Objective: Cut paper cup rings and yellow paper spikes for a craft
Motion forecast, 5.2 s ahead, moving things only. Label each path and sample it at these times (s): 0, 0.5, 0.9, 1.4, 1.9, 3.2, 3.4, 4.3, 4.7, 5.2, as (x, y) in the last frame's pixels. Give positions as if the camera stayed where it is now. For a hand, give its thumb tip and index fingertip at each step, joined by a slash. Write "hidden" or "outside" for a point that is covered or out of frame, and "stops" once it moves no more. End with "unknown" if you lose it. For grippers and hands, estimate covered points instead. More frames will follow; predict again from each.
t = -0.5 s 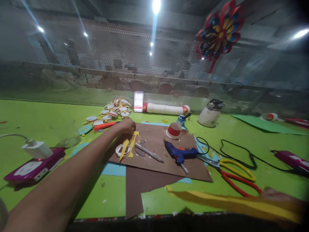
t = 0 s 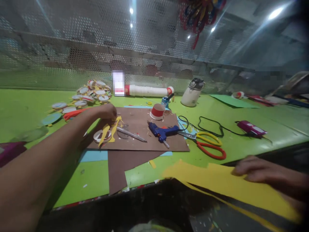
large yellow paper sheet: hidden (206, 172) (207, 177) (191, 168) (179, 180) (170, 160) (167, 160) stops
small yellow paper piece: (119, 119) (119, 119) (119, 119) (119, 119) (119, 119) (119, 119) (119, 119) (119, 107) (136, 122) (156, 160)
brown cardboard sheet: (138, 130) (138, 130) (136, 130) (135, 127) (134, 124) (132, 129) (131, 131) (131, 119) stops
long yellow paper scrap: (113, 132) (113, 132) (113, 132) (113, 132) (113, 132) (113, 132) (113, 132) (113, 132) (131, 135) (122, 132)

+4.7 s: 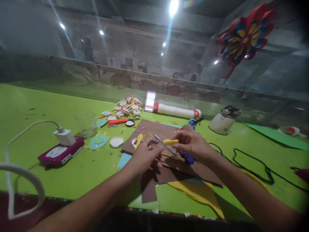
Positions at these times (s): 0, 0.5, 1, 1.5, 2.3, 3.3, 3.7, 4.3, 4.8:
small yellow paper piece: (170, 142) (193, 188) (179, 154) (177, 148) (180, 153) (180, 154) (180, 155) (179, 158) (178, 158)
long yellow paper scrap: (165, 154) (161, 149) stops
left hand: (166, 147)/(163, 147) (185, 189)/(186, 199) (180, 154)/(178, 155) (173, 147)/(174, 148) (181, 153)/(180, 158) (182, 153)/(180, 158) (180, 154)/(177, 160) (180, 156)/(179, 165) (179, 156)/(179, 166)
right hand: (171, 147)/(173, 144) (201, 196)/(187, 178) (183, 154)/(183, 157) (181, 150)/(180, 149) (182, 153)/(181, 156) (182, 151)/(182, 157) (182, 150)/(183, 160) (180, 155)/(181, 160) (181, 154)/(181, 161)

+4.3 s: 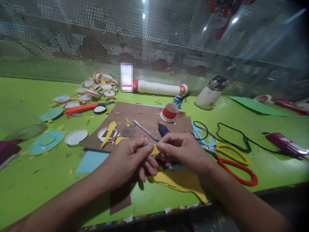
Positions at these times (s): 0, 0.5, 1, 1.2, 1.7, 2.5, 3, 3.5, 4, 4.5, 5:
small yellow paper piece: (155, 150) (155, 150) (155, 151) (154, 151) (155, 152) (154, 154) (154, 155) (154, 160) (157, 157) (159, 151) (156, 150)
left hand: (157, 147)/(156, 157) (156, 147)/(156, 159) (155, 148)/(152, 159) (155, 149)/(152, 159) (158, 151)/(154, 155) (157, 151)/(151, 158) (157, 151)/(154, 160) (161, 159)/(156, 166) (164, 159)/(157, 168) (163, 155)/(158, 163) (160, 151)/(154, 159)
right hand: (155, 147)/(159, 151) (157, 146)/(159, 152) (156, 145)/(160, 152) (155, 146)/(159, 152) (154, 146)/(159, 153) (154, 148)/(159, 152) (164, 157)/(158, 150) (160, 155)/(163, 157) (157, 155)/(160, 150) (161, 140)/(157, 143) (158, 145)/(159, 152)

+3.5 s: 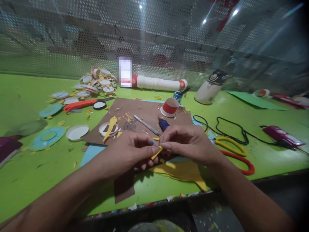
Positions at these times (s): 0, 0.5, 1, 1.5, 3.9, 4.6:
small yellow paper piece: (157, 151) (159, 149) (161, 143) (158, 142) (159, 139) (159, 138)
scissors with red and yellow handles: (216, 146) (216, 146) (216, 146) (216, 146) (213, 174) (205, 171)
left hand: (164, 150)/(158, 157) (166, 150)/(160, 159) (165, 147)/(160, 155) (162, 143)/(156, 151) (160, 140)/(153, 143) (160, 141)/(156, 143)
right hand: (162, 146)/(166, 148) (160, 146)/(163, 142) (163, 132)/(159, 136) (160, 137)/(161, 144) (220, 195)/(205, 170) (211, 194)/(199, 166)

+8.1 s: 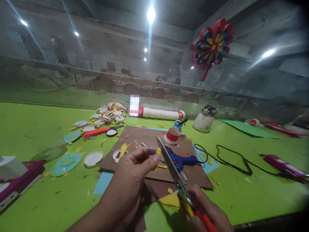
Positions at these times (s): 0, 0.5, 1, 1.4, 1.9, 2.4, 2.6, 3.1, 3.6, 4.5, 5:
small yellow paper piece: (158, 152) (164, 158) (166, 162) (167, 163) (167, 165) (167, 165) (167, 166) (167, 166) (175, 179) (170, 174) (162, 158)
scissors with red and yellow handles: hidden hidden (211, 207) (212, 207) (212, 208) (212, 209) (212, 209) (212, 210) (201, 161) (179, 154) (178, 146)
left hand: (164, 154)/(161, 153) (165, 160)/(164, 163) (169, 164)/(166, 167) (169, 165)/(165, 168) (170, 167)/(164, 171) (172, 169)/(165, 168) (172, 168)/(166, 169) (172, 170)/(165, 171) (181, 180)/(175, 179) (175, 171)/(169, 165) (167, 162)/(167, 164)

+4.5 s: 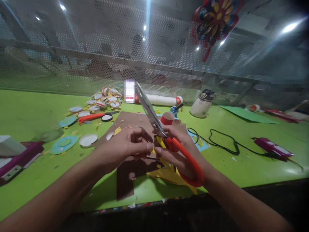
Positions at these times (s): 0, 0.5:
small yellow paper piece: (153, 150) (147, 137)
scissors with red and yellow handles: (163, 133) (163, 126)
left hand: (157, 147)/(154, 144) (152, 140)/(152, 142)
right hand: (157, 149)/(154, 136) (156, 139)/(156, 127)

